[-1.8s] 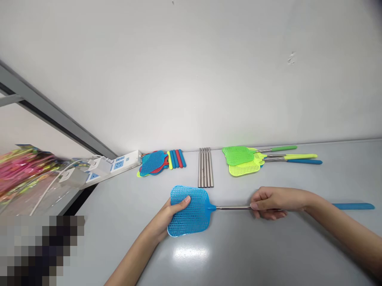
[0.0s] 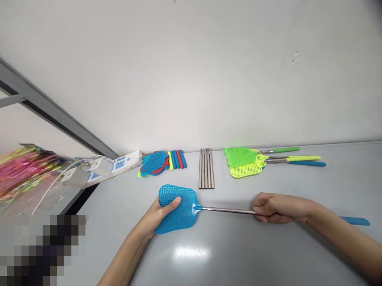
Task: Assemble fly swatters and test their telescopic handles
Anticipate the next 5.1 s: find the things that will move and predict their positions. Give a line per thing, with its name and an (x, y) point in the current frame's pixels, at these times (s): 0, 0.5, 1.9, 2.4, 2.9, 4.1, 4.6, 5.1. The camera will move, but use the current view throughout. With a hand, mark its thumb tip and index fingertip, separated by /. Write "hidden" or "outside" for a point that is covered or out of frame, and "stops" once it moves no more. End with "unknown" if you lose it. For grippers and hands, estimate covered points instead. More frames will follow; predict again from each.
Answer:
blue telescopic fly swatter: (239, 211) (240, 215) (232, 197) (238, 204) (242, 213) (247, 226) (247, 229) (246, 229)
left hand: (184, 198)/(184, 196) (188, 200)/(187, 199) (178, 192)/(179, 190) (183, 195)/(186, 194) (192, 199)/(193, 198) (206, 212)/(203, 209) (209, 215)/(206, 211) (209, 217)/(206, 212)
right hand: (255, 213)/(266, 222) (257, 218)/(267, 224) (266, 193)/(277, 202) (257, 207)/(264, 217) (248, 215)/(255, 227) (248, 227)/(261, 237) (248, 230)/(261, 239) (247, 231)/(259, 240)

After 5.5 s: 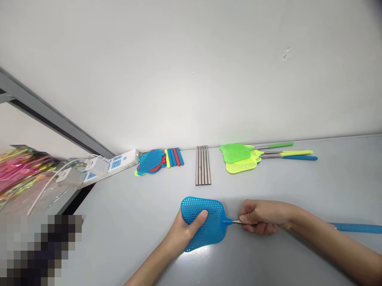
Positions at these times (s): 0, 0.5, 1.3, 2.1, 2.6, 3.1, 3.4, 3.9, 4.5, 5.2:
blue telescopic fly swatter: (242, 222) (245, 223) (244, 197) (244, 202) (243, 202) (245, 206) (245, 208) stops
left hand: (209, 211)/(206, 208) (204, 208)/(204, 204) (188, 193)/(196, 190) (193, 200)/(200, 198) (193, 202)/(202, 199) (196, 208)/(201, 202) (197, 208)/(202, 200) (199, 208)/(203, 202) (200, 208)/(203, 201) (198, 203)/(204, 199)
right hand: (242, 223)/(252, 230) (236, 220)/(247, 236) (258, 197)/(266, 206) (257, 202)/(264, 212) (256, 203)/(264, 213) (255, 206)/(271, 216) (252, 208)/(267, 217) (248, 209)/(263, 220) (245, 211)/(260, 223) (247, 207)/(249, 220)

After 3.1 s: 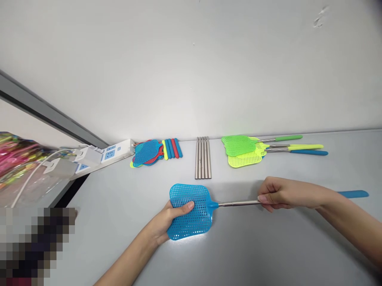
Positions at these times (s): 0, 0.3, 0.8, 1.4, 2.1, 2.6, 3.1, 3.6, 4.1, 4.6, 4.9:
blue telescopic fly swatter: (247, 203) (246, 204) (247, 206) (245, 209) (244, 207) (244, 208) (224, 200) (218, 193) (222, 195) (226, 194) (225, 192)
left hand: (195, 204)/(200, 197) (195, 204)/(201, 195) (198, 204)/(202, 196) (199, 204)/(202, 196) (196, 199)/(203, 194) (194, 199)/(203, 194) (174, 192)/(182, 188) (163, 190)/(170, 183) (167, 181)/(171, 182) (167, 178)/(170, 180) (168, 177)/(170, 181)
right hand: (258, 203)/(274, 214) (254, 204)/(269, 215) (250, 205)/(266, 217) (246, 208)/(262, 220) (249, 204)/(250, 217) (248, 204)/(246, 211) (266, 197)/(261, 201) (293, 187)/(282, 190) (293, 189)/(281, 192) (295, 183)/(280, 186) (293, 182)/(279, 184)

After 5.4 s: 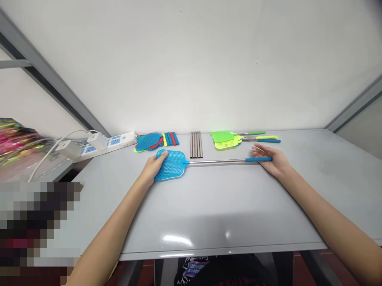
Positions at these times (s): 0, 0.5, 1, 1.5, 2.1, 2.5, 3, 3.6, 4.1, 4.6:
blue telescopic fly swatter: (213, 162) (218, 164) (223, 169) (221, 173) (220, 178) (222, 179) (205, 171) (205, 181) (201, 179) (196, 180)
left hand: (170, 152)/(169, 159) (173, 155)/(170, 153) (181, 159)/(180, 163) (207, 179)/(206, 181) (207, 182)/(201, 193) (208, 184)/(201, 197) (197, 176)/(189, 183) (198, 182)/(193, 188) (195, 180)/(189, 189) (195, 179)/(188, 190)
right hand: (261, 148)/(259, 144) (274, 148)/(275, 146) (277, 147)/(281, 150) (272, 148)/(279, 154) (277, 145)/(280, 153) (280, 143)/(283, 152) (254, 152)/(250, 157) (245, 180)/(248, 188) (241, 178)/(249, 186) (233, 179)/(228, 180)

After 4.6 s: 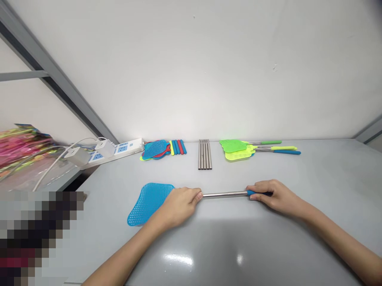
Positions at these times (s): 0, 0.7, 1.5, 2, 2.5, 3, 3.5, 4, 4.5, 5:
blue telescopic fly swatter: (207, 195) (215, 197) (217, 198) (217, 198) (217, 201) (214, 203) (212, 204) (213, 204) (216, 203) (217, 200)
left hand: (205, 195)/(197, 207) (214, 196)/(207, 206) (217, 198)/(212, 203) (216, 199)/(209, 205) (215, 200)/(208, 208) (216, 201)/(207, 212) (217, 203)/(208, 214) (220, 203)/(211, 213) (220, 202)/(211, 209) (219, 203)/(212, 206)
right hand: (249, 198)/(243, 197) (252, 199)/(257, 208) (254, 200)/(253, 211) (255, 199)/(253, 210) (252, 202)/(269, 211) (251, 206)/(249, 214) (246, 208)/(242, 212) (246, 201)/(255, 215) (252, 205)/(252, 219) (252, 200)/(253, 213)

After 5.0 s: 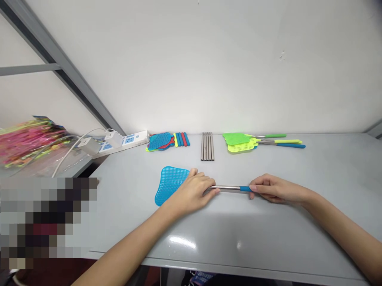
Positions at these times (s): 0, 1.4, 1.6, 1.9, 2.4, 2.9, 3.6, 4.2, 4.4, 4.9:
blue telescopic fly swatter: (217, 188) (221, 191) (221, 191) (220, 190) (218, 192) (219, 190) (220, 193) (222, 196) (222, 196) (224, 198)
left hand: (220, 190)/(213, 193) (213, 192)/(204, 201) (213, 193)/(204, 201) (214, 192)/(204, 200) (215, 192)/(206, 200) (217, 192)/(209, 200) (214, 195)/(208, 203) (218, 197)/(209, 206) (218, 198)/(209, 207) (220, 199)/(210, 208)
right hand: (252, 188)/(252, 201) (258, 190)/(256, 198) (256, 191)/(255, 199) (254, 190)/(252, 197) (250, 191)/(244, 192) (252, 187)/(258, 198) (253, 195)/(254, 202) (253, 198)/(254, 206) (252, 200)/(248, 206) (249, 201)/(243, 204)

